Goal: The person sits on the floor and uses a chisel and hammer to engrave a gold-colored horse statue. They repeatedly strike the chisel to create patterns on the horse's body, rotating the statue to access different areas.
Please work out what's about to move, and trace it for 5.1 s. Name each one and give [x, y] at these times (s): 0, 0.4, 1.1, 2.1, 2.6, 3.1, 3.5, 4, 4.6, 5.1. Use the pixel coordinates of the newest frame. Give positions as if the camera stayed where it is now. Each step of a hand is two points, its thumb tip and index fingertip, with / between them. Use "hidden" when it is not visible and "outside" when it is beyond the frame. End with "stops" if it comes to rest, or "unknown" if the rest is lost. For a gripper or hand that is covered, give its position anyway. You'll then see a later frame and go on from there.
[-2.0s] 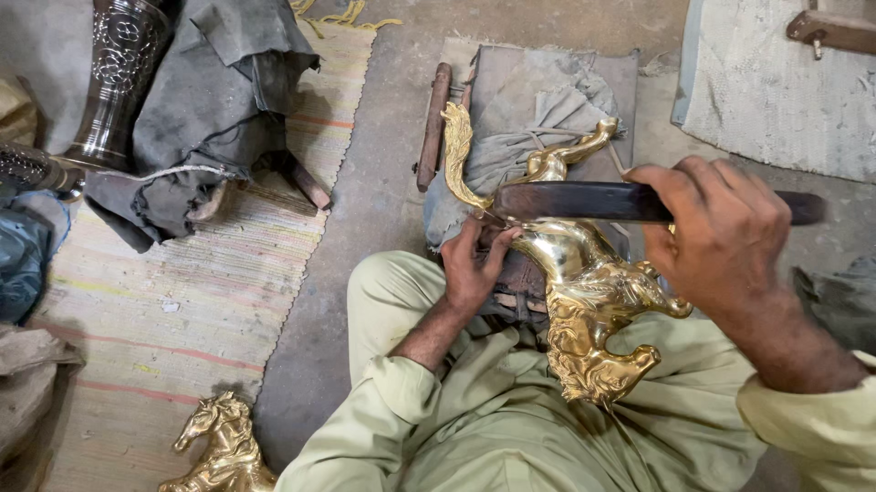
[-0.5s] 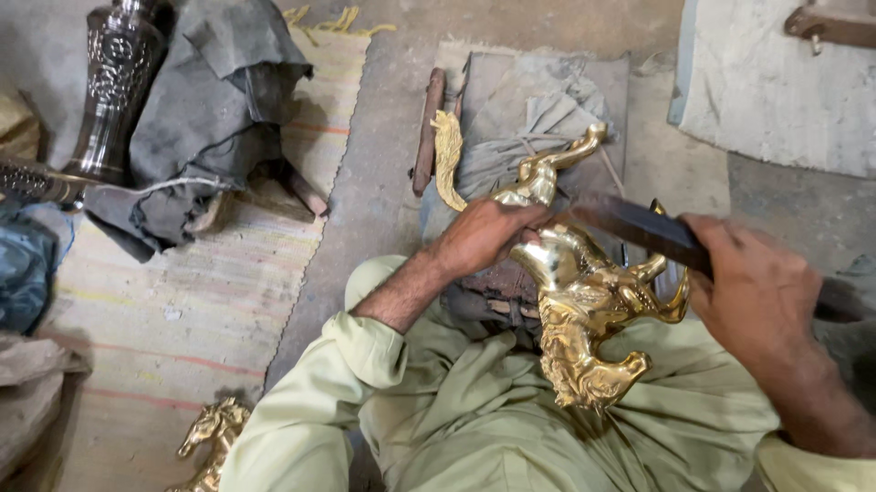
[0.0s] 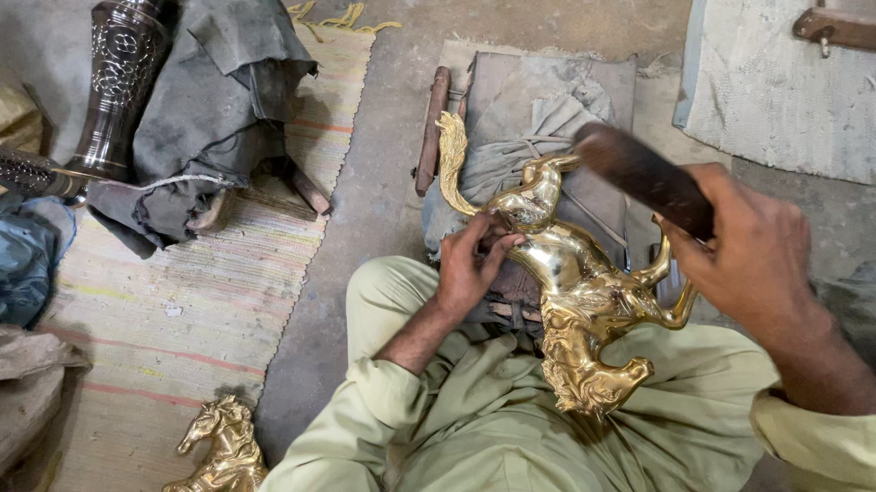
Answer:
gold horse statue: [569, 267] [566, 271] [570, 275] [573, 278] [574, 279] [572, 284] [572, 286] [573, 285] [569, 285] [577, 276]
dark wooden hammer stick: [677, 198] [665, 191] [722, 259] [727, 259] [667, 211] [721, 237] [729, 260] [731, 264] [697, 281] [702, 313]
small metal chisel: [501, 230] [497, 235] [544, 240] [551, 245] [515, 243] [547, 249] [566, 243] [563, 245] [501, 235] [503, 203]
left hand: [517, 235]/[504, 223] [510, 236]/[505, 225] [525, 255]/[549, 237] [543, 259]/[555, 240] [530, 251]/[518, 238] [520, 266]/[552, 237] [542, 262]/[566, 237] [530, 265]/[560, 239] [523, 242]/[520, 219] [517, 233]/[506, 216]
right hand: [668, 218]/[683, 181] [649, 197]/[608, 170] [712, 282]/[700, 237] [695, 270]/[728, 236] [651, 216]/[645, 178] [703, 256]/[692, 207] [709, 272]/[726, 237] [714, 285]/[708, 234] [686, 307]/[706, 274] [687, 320]/[676, 299]

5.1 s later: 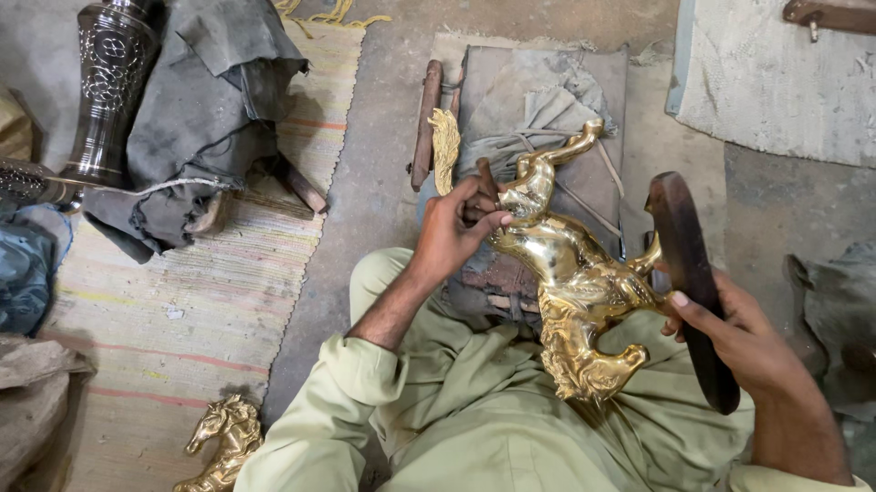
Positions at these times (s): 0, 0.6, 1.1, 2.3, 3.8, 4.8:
gold horse statue: [567, 257] [567, 246] [562, 243] [557, 251] stops
dark wooden hammer stick: [694, 291] [680, 227] [680, 209] [676, 191] [653, 179] [660, 161]
small metal chisel: [490, 186] [518, 206] [513, 204] [493, 210] [482, 220] [500, 200]
left hand: [505, 216]/[494, 199] [521, 216]/[523, 194] [517, 212]/[518, 194] [504, 217]/[501, 191] [496, 227]/[485, 224] [503, 219]/[501, 192]
right hand: [679, 298]/[668, 278] [661, 239]/[672, 192] [659, 220]/[655, 179] [646, 194]/[628, 166] [621, 175]/[591, 157] [647, 196]/[631, 141]

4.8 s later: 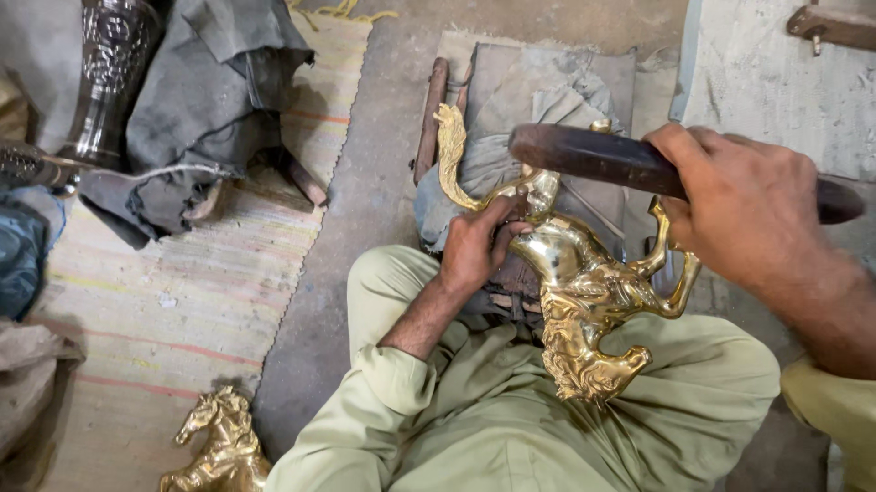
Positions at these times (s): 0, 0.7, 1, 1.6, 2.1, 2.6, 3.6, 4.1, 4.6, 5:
gold horse statue: [568, 256] [573, 261] [571, 263] [586, 255] [582, 259] [581, 257] [583, 252] [578, 246] stops
dark wooden hammer stick: [687, 172] [684, 157] [684, 186] [668, 270] [681, 276] [694, 281] [692, 270] [701, 211] [632, 171] [657, 213]
small metal chisel: [519, 205] [517, 207] [500, 208] [553, 211] [563, 222] [562, 229] [556, 214] [513, 207] [473, 223] [509, 206]
left hand: [520, 224]/[520, 197] [533, 225]/[516, 209] [524, 217]/[515, 204] [545, 232]/[553, 206] [540, 230]/[564, 216] [535, 231]/[563, 219] [528, 225]/[553, 209] [500, 217]/[517, 205] [498, 213]/[492, 203] [519, 219]/[508, 208]
right hand: [672, 207]/[659, 152] [668, 174]/[661, 131] [638, 212]/[637, 160] [648, 293]/[671, 250] [672, 286]/[690, 234] [682, 298]/[697, 257] [686, 288]/[700, 245] [690, 208]/[666, 177] [574, 175]/[547, 147] [643, 243]/[639, 191]

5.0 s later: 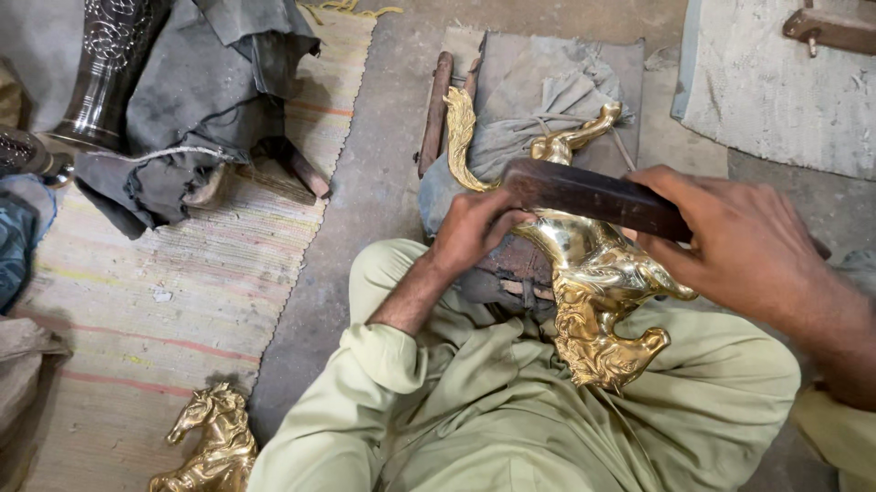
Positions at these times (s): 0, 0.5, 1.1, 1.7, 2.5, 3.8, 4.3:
dark wooden hammer stick: [664, 213] [713, 224] [741, 249] [714, 216] [679, 189] [727, 232] [678, 168]
small metal chisel: [515, 209] [545, 206] [564, 219] [527, 212] [497, 224] [548, 204] [508, 208]
left hand: [525, 221]/[514, 210] [523, 213]/[548, 202] [538, 221]/[562, 207] [518, 219]/[533, 200] [515, 223]/[504, 219] [519, 214]/[547, 199] [517, 210]/[508, 209]
right hand: [651, 243]/[646, 192] [707, 233]/[700, 193] [704, 257]/[737, 221] [714, 227]/[685, 188] [631, 198]/[613, 158] [705, 236]/[697, 197] [658, 180]/[638, 134]

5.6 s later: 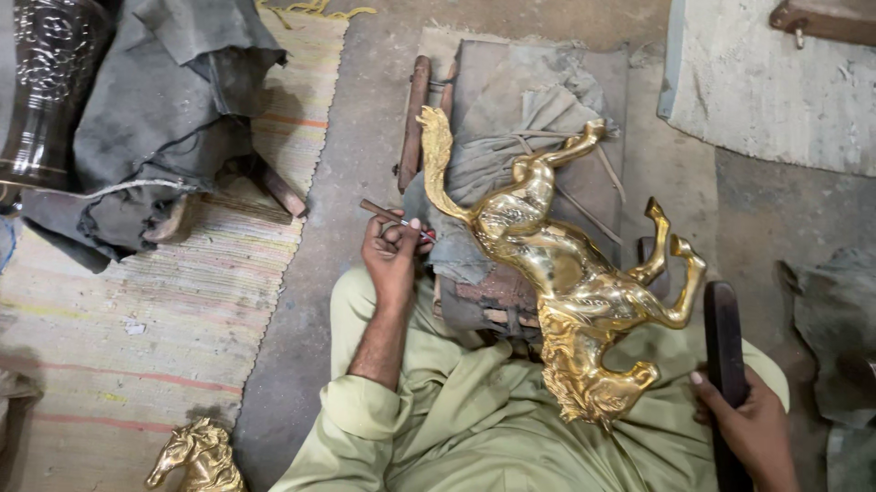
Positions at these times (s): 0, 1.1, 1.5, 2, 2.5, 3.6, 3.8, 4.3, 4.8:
dark wooden hammer stick: [727, 387] [716, 385] [696, 376] [736, 363] [668, 258] [674, 183] [645, 185] [725, 201] [778, 252]
small metal chisel: [391, 217] [385, 223] [388, 225] [462, 259] [508, 277] [521, 280] [521, 278] [542, 274] [571, 281]
left hand: [415, 223]/[403, 212] [404, 227]/[391, 216] [407, 228]/[394, 217] [486, 275]/[473, 255] [535, 279]/[516, 269] [544, 278]/[523, 277] [545, 282]/[524, 280] [556, 287]/[550, 263] [560, 302]/[581, 272]
right hand: [693, 372]/[701, 373] [677, 369]/[692, 364] [660, 372]/[685, 363] [719, 350]/[708, 331] [662, 285]/[664, 247] [637, 197]/[592, 177] [631, 204]/[603, 162] [712, 215]/[685, 187] [754, 269]/[774, 232]

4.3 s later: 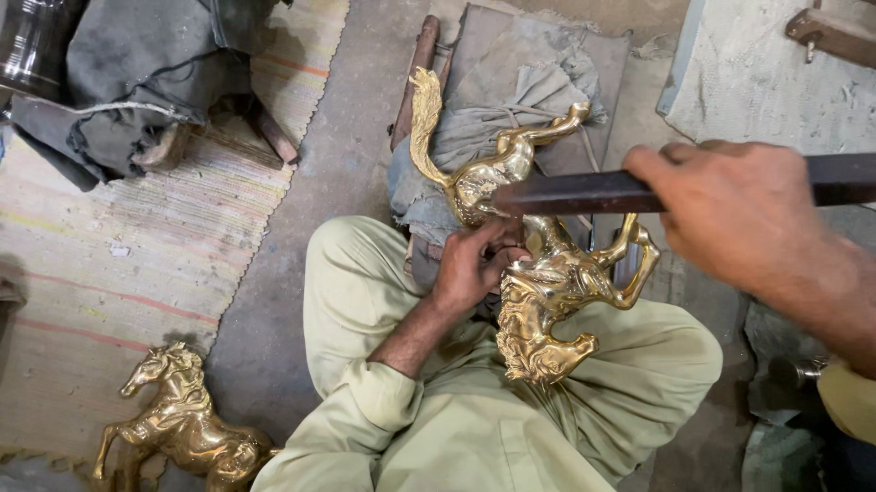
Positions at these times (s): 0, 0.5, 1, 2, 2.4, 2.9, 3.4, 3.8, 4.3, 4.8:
dark wooden hammer stick: [691, 187] [728, 244] [663, 194] [655, 203] [635, 194] [611, 122] [623, 126] [649, 147] [653, 127] [566, 109]
small metal chisel: [509, 235] [535, 246] [500, 241] [461, 200] [468, 201] [472, 207] [477, 209] [485, 211] [479, 206] [464, 216]
left hand: [520, 250]/[518, 225] [522, 264]/[546, 238] [516, 248]/[502, 239] [490, 221]/[476, 201] [493, 210]/[475, 200] [498, 211]/[476, 204] [503, 217]/[483, 209] [506, 223]/[491, 201] [498, 216]/[482, 205] [493, 218]/[472, 207]
right hand: [676, 199]/[658, 168] [703, 256]/[729, 224] [655, 196]/[658, 169] [651, 236]/[656, 203] [608, 217]/[607, 182] [559, 147]/[540, 124] [592, 140]/[555, 113] [621, 155]/[583, 125] [648, 147]/[627, 108] [504, 161]/[483, 133]

